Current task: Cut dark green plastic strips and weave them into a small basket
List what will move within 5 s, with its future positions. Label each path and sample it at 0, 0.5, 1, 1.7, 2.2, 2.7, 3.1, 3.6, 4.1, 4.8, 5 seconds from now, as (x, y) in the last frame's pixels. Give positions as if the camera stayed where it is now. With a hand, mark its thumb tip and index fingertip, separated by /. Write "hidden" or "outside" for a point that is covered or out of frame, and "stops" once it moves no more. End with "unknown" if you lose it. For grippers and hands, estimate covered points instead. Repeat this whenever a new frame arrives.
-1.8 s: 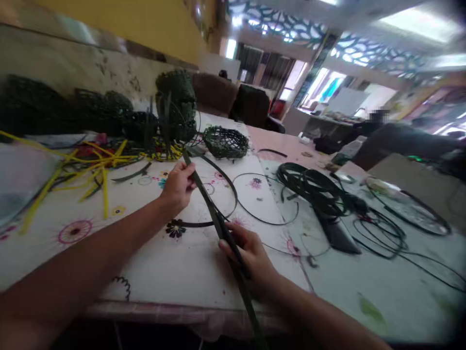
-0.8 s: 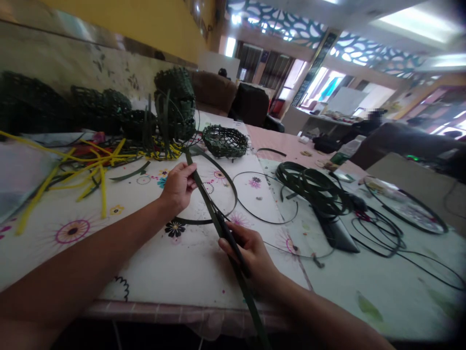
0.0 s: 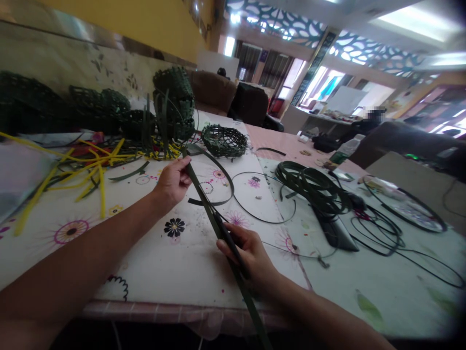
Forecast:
left hand: (192, 160)/(183, 164) (195, 163)/(187, 167) (197, 164)/(188, 170) (194, 165)/(188, 169) (197, 167)/(189, 172) (193, 164)/(186, 169) (195, 166)/(189, 171) (196, 165)/(188, 171) (200, 168)/(191, 175) (202, 170)/(193, 177) (196, 165)/(189, 171)
right hand: (216, 242)/(219, 245) (217, 242)/(216, 233) (217, 240)/(216, 230) (215, 243)/(214, 236) (216, 241)/(217, 238) (217, 240)/(217, 233) (216, 242)/(215, 231) (217, 240)/(215, 232) (218, 239)/(219, 239) stops

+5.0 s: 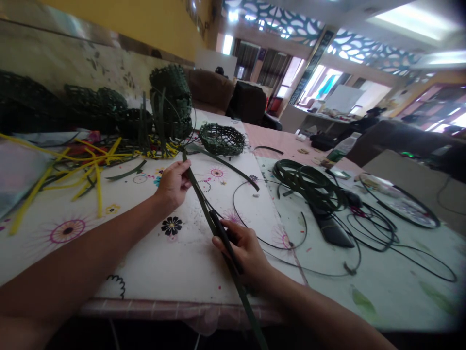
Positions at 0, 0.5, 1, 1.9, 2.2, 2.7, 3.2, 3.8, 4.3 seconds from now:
right hand: (213, 239)/(215, 238) (213, 237)/(215, 231) (212, 238)/(212, 229) (211, 243)/(212, 230) (212, 242)/(213, 231) (211, 244)/(211, 232) (213, 240)/(215, 239) (213, 240)/(213, 228) (213, 240)/(213, 236)

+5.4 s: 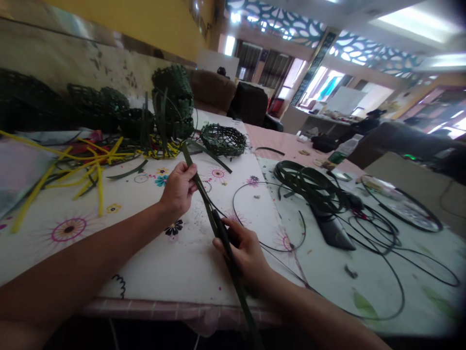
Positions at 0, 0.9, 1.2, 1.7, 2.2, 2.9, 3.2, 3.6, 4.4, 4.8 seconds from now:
left hand: (198, 167)/(190, 173) (197, 165)/(190, 172) (192, 160)/(186, 166) (197, 163)/(187, 169) (194, 162)/(185, 169) (190, 157)/(181, 164) (193, 160)/(186, 167) (193, 161)/(187, 166) (192, 161)/(187, 166) (195, 164)/(188, 168)
right hand: (213, 241)/(215, 231) (212, 244)/(215, 227) (213, 243)/(217, 241) (213, 243)/(215, 234) (212, 244)/(214, 229) (212, 244)/(213, 235) (214, 242)/(215, 228) (213, 243)/(216, 239) (213, 243)/(217, 241) (213, 244)/(216, 229)

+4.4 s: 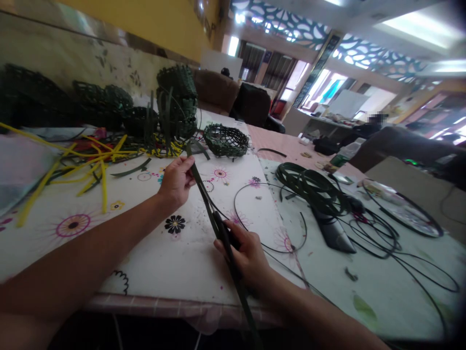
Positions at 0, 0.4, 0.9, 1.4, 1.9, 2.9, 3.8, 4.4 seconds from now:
left hand: (196, 161)/(191, 165) (199, 163)/(192, 167) (197, 160)/(190, 168) (201, 165)/(194, 173) (205, 169)/(198, 177) (203, 168)/(197, 176) (202, 167)/(197, 174) (204, 169)/(200, 175)
right hand: (216, 243)/(219, 240) (215, 243)/(218, 228) (215, 242)/(217, 234) (217, 241)/(219, 238) (216, 240)/(218, 227) (217, 239)/(218, 229) (218, 239)/(218, 230) (217, 239)/(217, 225)

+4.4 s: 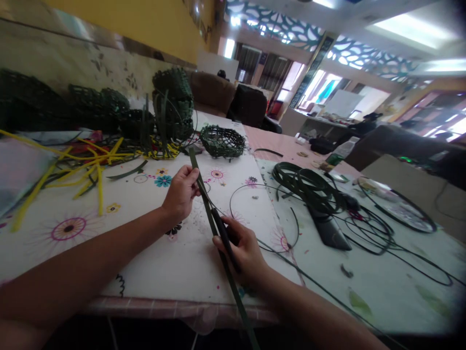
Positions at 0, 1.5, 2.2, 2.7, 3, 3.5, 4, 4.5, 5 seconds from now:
long dark green plastic strip: (205, 196) (202, 197) (205, 196) (205, 195) (200, 190) (194, 189) (195, 190) (199, 194) (198, 194)
black scissors: (224, 236) (222, 235) (224, 234) (228, 232) (227, 226) (219, 225) stops
left hand: (200, 170)/(195, 176) (194, 166)/(191, 173) (199, 169)/(192, 177) (197, 169)/(190, 176) (191, 164)/(185, 171) (187, 160)/(181, 166) (187, 162)/(181, 167) (191, 165)/(185, 170) (192, 166)/(185, 172)
right hand: (213, 239)/(213, 226) (213, 238)/(214, 234) (214, 238)/(214, 228) (213, 231)/(213, 223) (216, 230)/(216, 229) (202, 235)/(208, 223) (205, 230)/(205, 222) (208, 233)/(204, 221) (209, 234)/(206, 228)

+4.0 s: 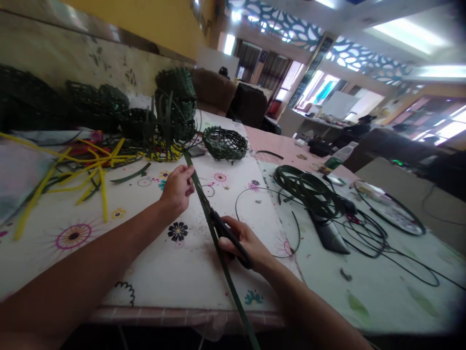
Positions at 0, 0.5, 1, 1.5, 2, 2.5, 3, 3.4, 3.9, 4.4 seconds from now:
long dark green plastic strip: (202, 196) (206, 200) (206, 201) (207, 202) (209, 203) (210, 203) (208, 201) stops
black scissors: (227, 234) (230, 235) (230, 237) (230, 242) (231, 241) (230, 245) (229, 243) (232, 242) (231, 245) (229, 248)
left hand: (195, 167)/(189, 174) (198, 170)/(193, 177) (199, 172)/(193, 178) (200, 174)/(195, 180) (205, 175)/(198, 182) (205, 177)/(200, 183) (204, 173)/(196, 182) (202, 170)/(197, 179) (204, 173)/(198, 182) (200, 170)/(193, 178)
right hand: (217, 240)/(213, 230) (220, 244)/(212, 228) (221, 244)/(215, 236) (218, 248)/(224, 250) (216, 248)/(213, 235) (217, 249)/(215, 244) (216, 249)/(216, 242) (219, 245)/(217, 236) (217, 248)/(218, 241) (215, 252)/(216, 238)

